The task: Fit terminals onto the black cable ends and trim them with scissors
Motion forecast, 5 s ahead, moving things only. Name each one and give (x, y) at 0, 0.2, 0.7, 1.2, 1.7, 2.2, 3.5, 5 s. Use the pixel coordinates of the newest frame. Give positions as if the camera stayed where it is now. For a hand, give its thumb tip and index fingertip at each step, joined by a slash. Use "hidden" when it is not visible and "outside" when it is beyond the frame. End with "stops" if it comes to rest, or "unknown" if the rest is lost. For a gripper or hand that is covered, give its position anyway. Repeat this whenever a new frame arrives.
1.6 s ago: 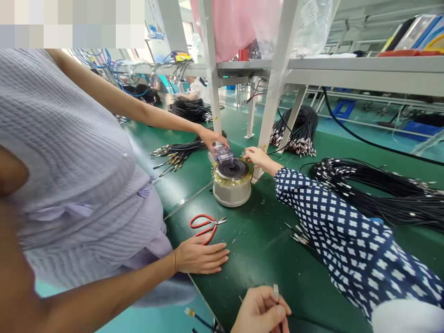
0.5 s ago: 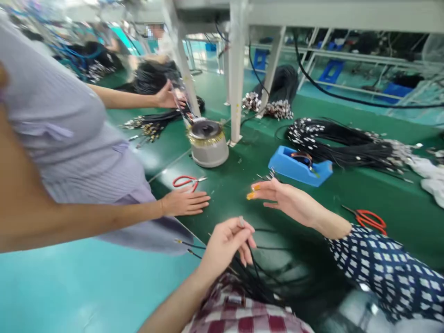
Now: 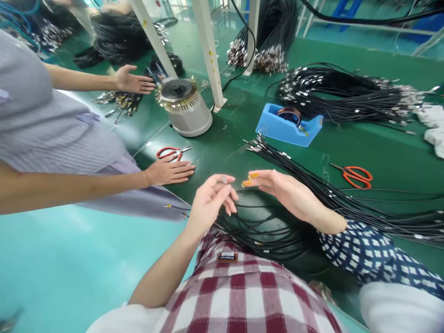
black cable with metal terminal: (230, 183) (228, 182) (231, 179) (236, 181) (243, 186) stops
left hand: (234, 184)/(232, 182) (241, 185)/(238, 181) (245, 184)/(241, 190) (242, 185)/(237, 171) (248, 191)/(246, 177) (249, 193)/(247, 178) (246, 189)/(241, 197) (246, 191)/(242, 197)
right hand: (271, 170)/(251, 176) (267, 174)/(248, 182) (260, 181)/(249, 175) (250, 180)/(250, 184) (245, 189)/(247, 189) (245, 188)/(247, 191) (250, 183)/(243, 184) (241, 189)/(239, 185)

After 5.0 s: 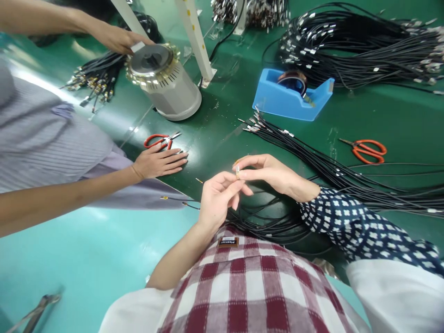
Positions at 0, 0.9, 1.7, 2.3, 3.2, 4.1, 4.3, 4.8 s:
black cable with metal terminal: (238, 173) (238, 171) (236, 173) (226, 178) (245, 179) hidden hidden hidden
black cable with metal terminal: hidden hidden hidden hidden hidden (250, 168) (251, 171) (242, 176)
amber tape strip: hidden (236, 160) (234, 152) hidden hidden (277, 156) (270, 165) (263, 177)
amber tape strip: hidden hidden (239, 145) (289, 124) (295, 123) (282, 142) (273, 152) (261, 164)
left hand: (244, 179)/(240, 185) (242, 178)/(240, 183) (238, 180)/(239, 185) (234, 180)/(231, 188) (247, 181)/(242, 189) (258, 175)/(261, 172) (259, 177)/(258, 181) (262, 178)/(258, 178)
right hand: (238, 177)/(236, 172) (238, 174)/(241, 173) (237, 164)/(235, 167) (276, 144)/(276, 143) (288, 138)/(291, 140) (287, 156)/(289, 147) (277, 169)/(281, 155) (271, 176)/(264, 166)

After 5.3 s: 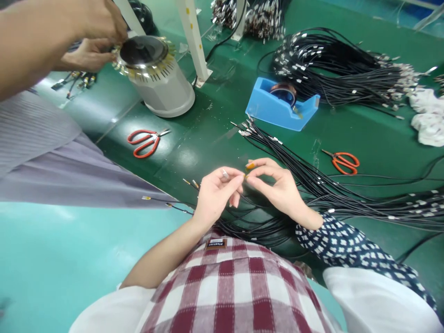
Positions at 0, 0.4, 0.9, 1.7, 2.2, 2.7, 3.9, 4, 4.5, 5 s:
black cable with metal terminal: (225, 175) (241, 176) (244, 177) (244, 176) (238, 173) (239, 173) (239, 177) (240, 179) (234, 175) (218, 180)
amber tape strip: (245, 178) (249, 178) (246, 179) (244, 178) (239, 175) (240, 175) hidden hidden (235, 176) hidden
left hand: (243, 175)/(241, 174) (247, 183)/(245, 167) (250, 185)/(247, 168) (244, 176)/(247, 171) (248, 180)/(237, 182) (248, 180)/(238, 183) (249, 183)/(246, 187) (248, 183)/(248, 187) (241, 181)/(242, 181) (225, 186)/(221, 198)
right hand: (249, 179)/(251, 181) (251, 179)/(251, 181) (247, 181)/(251, 185) (243, 179)/(249, 185) (250, 167)/(244, 174) (243, 172)/(245, 177) (242, 180)/(242, 178) (242, 181)/(242, 180) (259, 163)/(256, 161) (277, 151)/(279, 154)

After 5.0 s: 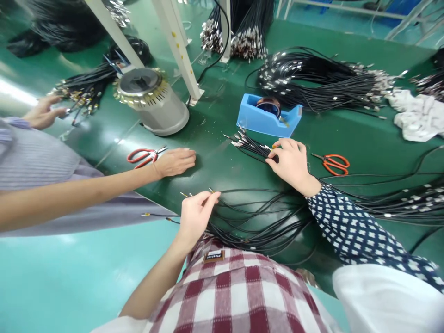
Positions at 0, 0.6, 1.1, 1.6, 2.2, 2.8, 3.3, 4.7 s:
black cable with metal terminal: hidden (221, 163) (214, 176) (216, 179) (227, 179) (227, 180) (228, 181) (224, 182)
amber tape strip: hidden hidden (239, 173) (242, 186) (229, 173) (232, 179) (228, 184) (224, 183)
left hand: (219, 196)/(217, 209) (228, 165)/(236, 167) (238, 182)/(235, 182) (242, 183)/(237, 188) (233, 182)/(241, 186) (232, 188)/(228, 177) (231, 189)/(228, 178) (230, 188)/(225, 189)
right hand: (268, 159)/(270, 161) (260, 193)/(261, 188) (252, 175)/(248, 172) (245, 185)/(243, 174) (231, 172)/(230, 174) (231, 180)/(234, 180) (228, 183)/(231, 187) (227, 180)/(230, 184)

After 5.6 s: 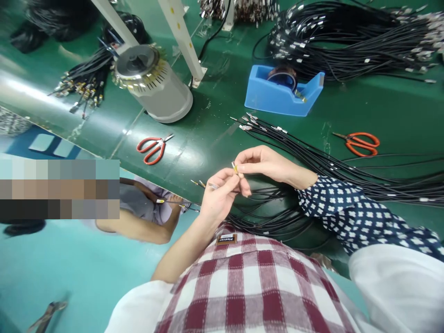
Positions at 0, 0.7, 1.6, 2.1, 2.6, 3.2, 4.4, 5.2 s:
black cable with metal terminal: (235, 169) (234, 172) (240, 178) (233, 167) (253, 132) (222, 165) hidden hidden
small bunch of black cables: hidden hidden hidden hidden hidden hidden (226, 164) (241, 148)
amber tape strip: (236, 171) (233, 171) (233, 168) (232, 166) (253, 130) (220, 164) hidden hidden
left hand: (241, 175)/(240, 178) (230, 165)/(237, 163) (240, 170)/(241, 170) (220, 155)/(238, 159) (223, 164)/(231, 165) (251, 250)/(249, 245) (236, 165)/(231, 170) (258, 146)/(261, 142)
right hand: (237, 170)/(237, 171) (239, 184)/(242, 186) (241, 183)/(247, 187) (235, 180)/(243, 180) (249, 147)/(257, 147) (226, 171)/(231, 170) (274, 143)/(278, 134) (270, 165)/(264, 159)

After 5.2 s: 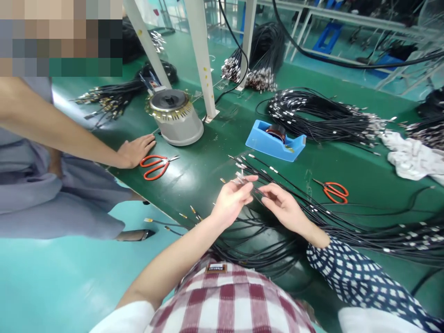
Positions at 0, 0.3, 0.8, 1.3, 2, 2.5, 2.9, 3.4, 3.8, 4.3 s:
orange-handled scissors: (334, 191) (334, 191) (334, 191) (334, 191) (334, 191) (328, 191) (334, 196) (294, 203) (291, 205) (302, 202)
small bunch of black cables: (241, 181) (243, 185) (217, 185) (224, 197) (226, 201) (230, 200) (234, 206) (235, 216) (234, 217) (238, 220)
left hand: (255, 183)/(257, 179) (253, 182)/(257, 196) (226, 187)/(235, 188) (235, 198)/(242, 200) (247, 202)/(237, 206) (249, 201)/(246, 205) (255, 210)/(254, 208) (255, 221)/(258, 219) (254, 224)/(257, 222) (258, 227)/(258, 226)
right hand: (262, 199)/(257, 192) (270, 196)/(262, 196) (253, 219)/(245, 220) (222, 183)/(223, 186) (227, 193)/(225, 196) (327, 184)/(326, 179) (337, 198)/(334, 191) (330, 180)/(324, 177) (295, 209)/(282, 208) (300, 206)/(291, 199)

